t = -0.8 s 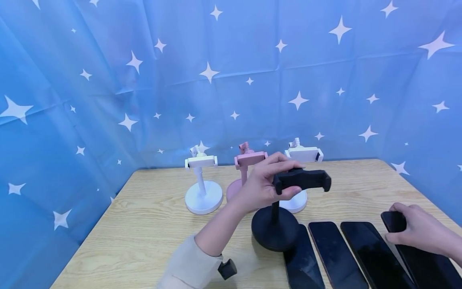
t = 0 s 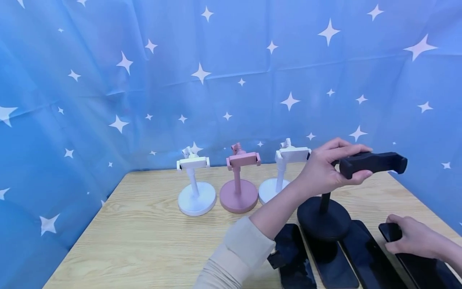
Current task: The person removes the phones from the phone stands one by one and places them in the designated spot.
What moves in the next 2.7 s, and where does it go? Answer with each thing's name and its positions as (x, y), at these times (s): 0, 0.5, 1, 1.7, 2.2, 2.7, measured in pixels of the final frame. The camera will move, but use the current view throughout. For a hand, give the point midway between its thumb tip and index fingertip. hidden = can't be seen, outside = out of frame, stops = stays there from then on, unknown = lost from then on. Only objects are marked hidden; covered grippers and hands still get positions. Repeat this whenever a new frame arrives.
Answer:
black phone stand: (326, 197) (338, 186) (334, 178) (330, 184) (329, 184) hidden
black smartphone: (417, 260) (420, 264) (415, 261) (411, 256) (405, 251) hidden
left hand: (374, 164) (386, 155) (375, 154) (375, 162) (372, 159) unknown
right hand: (390, 238) (395, 242) (390, 240) (385, 236) (380, 233) unknown

